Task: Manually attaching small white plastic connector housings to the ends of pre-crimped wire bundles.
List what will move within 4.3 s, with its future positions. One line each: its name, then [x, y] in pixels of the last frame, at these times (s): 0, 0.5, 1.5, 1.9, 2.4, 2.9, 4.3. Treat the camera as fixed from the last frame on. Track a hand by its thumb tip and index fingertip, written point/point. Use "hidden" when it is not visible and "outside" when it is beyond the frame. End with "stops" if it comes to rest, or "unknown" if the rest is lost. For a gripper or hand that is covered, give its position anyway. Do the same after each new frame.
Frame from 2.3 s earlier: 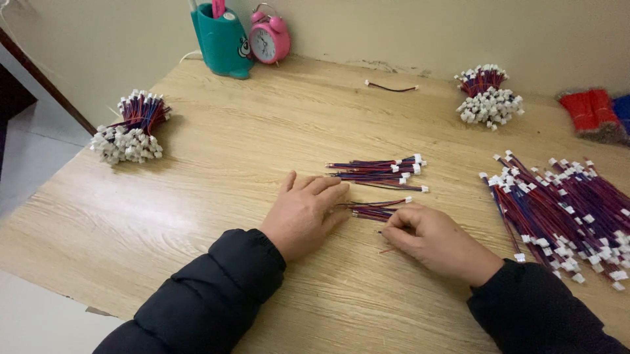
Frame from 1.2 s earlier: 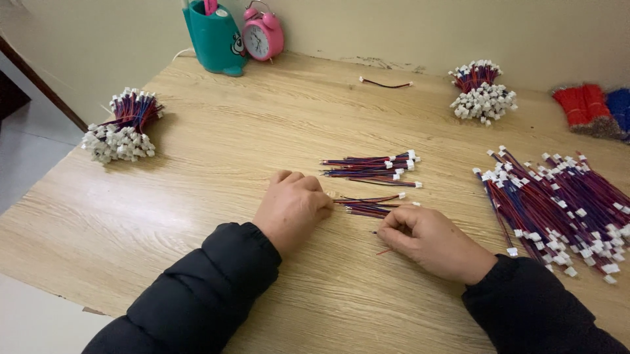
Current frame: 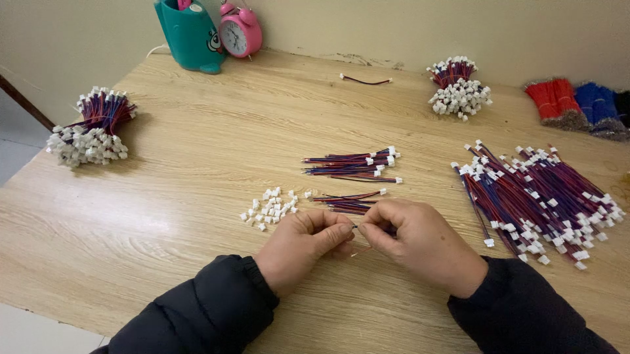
left hand: [351, 226]/[350, 234] [349, 225]/[348, 232] [346, 221]/[343, 231] [348, 222]/[345, 234] [348, 223]/[346, 233] [340, 223]/[345, 215] [341, 223]/[346, 217]

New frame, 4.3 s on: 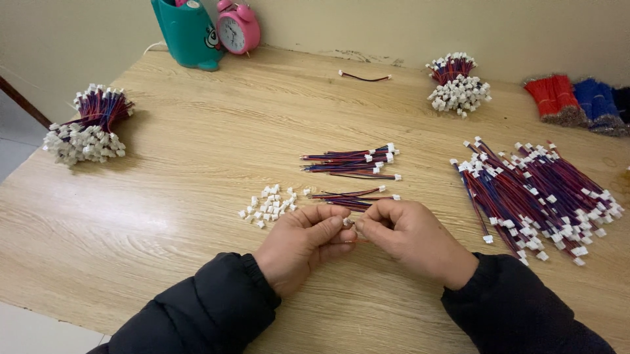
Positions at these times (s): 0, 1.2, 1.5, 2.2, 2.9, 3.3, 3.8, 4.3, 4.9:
red and blue wire lead with white plug: [356, 225] [355, 230] [352, 228] [352, 221] [354, 223] [353, 221] [354, 222] [353, 222] [380, 235]
small white connector housing: [348, 222] [349, 227] [347, 225] [343, 221] [344, 223] [344, 221] [344, 222] [345, 223] [341, 235]
right hand: [358, 224]/[363, 236] [356, 227]/[365, 243] [354, 228]/[361, 241] [353, 229]/[358, 230] [358, 223]/[362, 232] [358, 224]/[363, 232] [362, 226]/[368, 233] [358, 224]/[360, 230] [390, 194]/[395, 197]

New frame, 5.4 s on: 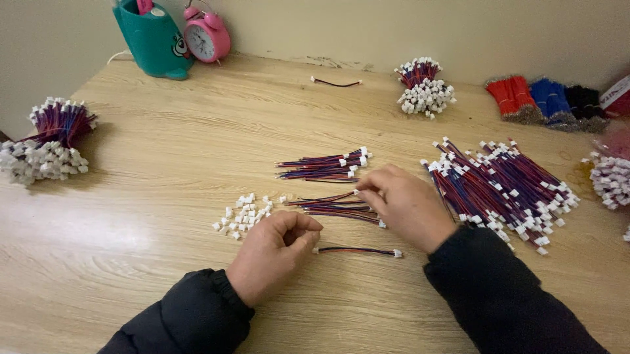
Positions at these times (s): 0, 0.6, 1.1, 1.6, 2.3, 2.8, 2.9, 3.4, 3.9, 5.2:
red and blue wire lead with white plug: [324, 199] [334, 183] [337, 212] [341, 207] [321, 224] [327, 218] [327, 219] [324, 223] [320, 221] [322, 229]
left hand: [315, 235]/[319, 232] [313, 211]/[310, 190] [327, 223]/[333, 223] [302, 215]/[306, 225] [319, 225]/[310, 240] [312, 224]/[313, 222] [314, 225]/[315, 224] [312, 221]/[313, 227] [308, 220]/[309, 224] [310, 221]/[310, 232]
right hand: [361, 196]/[360, 191] [371, 184]/[362, 182] [356, 218]/[348, 219] [381, 198]/[375, 199] [325, 235]/[327, 231] [336, 221]/[343, 232] [334, 223]/[340, 233] [331, 227]/[336, 236] [328, 224]/[326, 229] [324, 228]/[330, 240]

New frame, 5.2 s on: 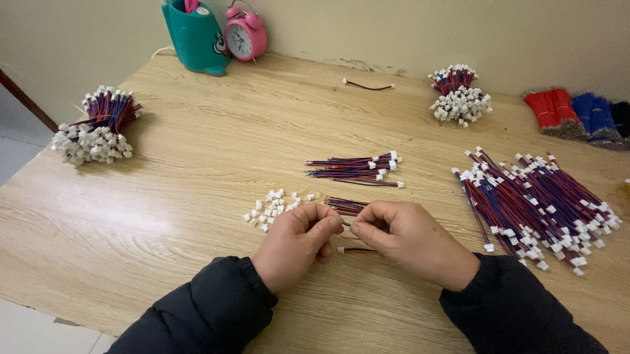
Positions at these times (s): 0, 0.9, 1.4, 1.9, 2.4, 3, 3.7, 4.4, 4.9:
left hand: [338, 219]/[337, 230] [340, 219]/[340, 227] [339, 221]/[334, 234] [272, 189]/[275, 182] [320, 193]/[308, 199] [328, 211]/[335, 201] [335, 211]/[337, 215] [336, 214]/[340, 216] [336, 216]/[340, 216]

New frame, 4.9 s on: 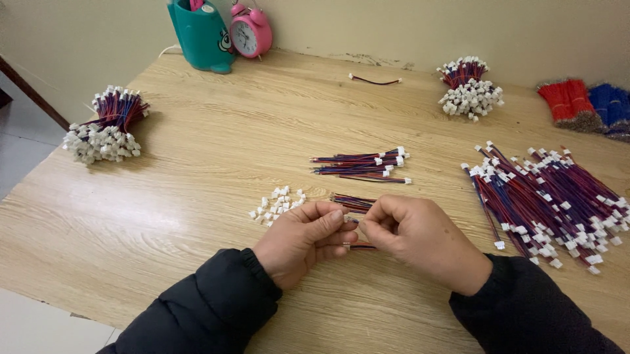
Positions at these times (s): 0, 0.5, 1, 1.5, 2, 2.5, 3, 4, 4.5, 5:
right hand: [363, 227]/[365, 231] [364, 229]/[368, 233] [364, 231]/[370, 234] [366, 232]/[370, 238] [362, 229]/[371, 239] [362, 228]/[371, 237] [361, 227]/[362, 231] [353, 230]/[352, 225] [354, 225]/[360, 227] [359, 219]/[366, 225]

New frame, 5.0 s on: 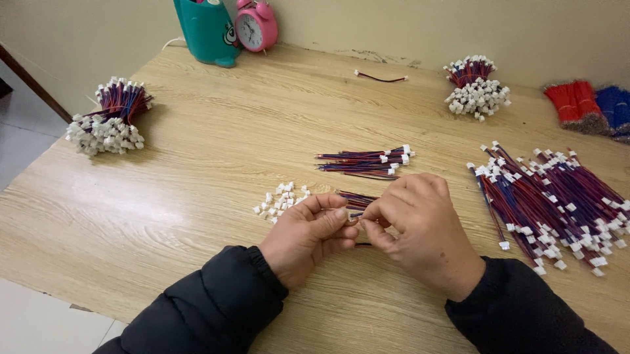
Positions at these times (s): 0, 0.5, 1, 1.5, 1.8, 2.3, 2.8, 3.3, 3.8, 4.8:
red and blue wire lead with white plug: [359, 216] [360, 217] [356, 217] [384, 231] [389, 243] stops
red and blue wire lead with white plug: hidden hidden hidden hidden [375, 197] [375, 197] [377, 194] [376, 194] [372, 213] [364, 221]
left hand: [344, 215]/[341, 205] [344, 215]/[340, 204] [345, 214]/[342, 205] [345, 220]/[347, 217] [348, 227]/[352, 224] [348, 227]/[353, 224] [346, 227]/[354, 224] [369, 221]/[373, 193] [370, 218]/[375, 219] [354, 212]/[358, 211]
right hand: [366, 217]/[373, 223] [366, 216]/[373, 226] [359, 217]/[364, 226] [383, 201]/[383, 194] [411, 204]/[410, 202] [407, 197]/[410, 199] [414, 206]/[414, 209] [411, 200]/[396, 187] [376, 222]/[373, 204] [375, 223]/[370, 225]

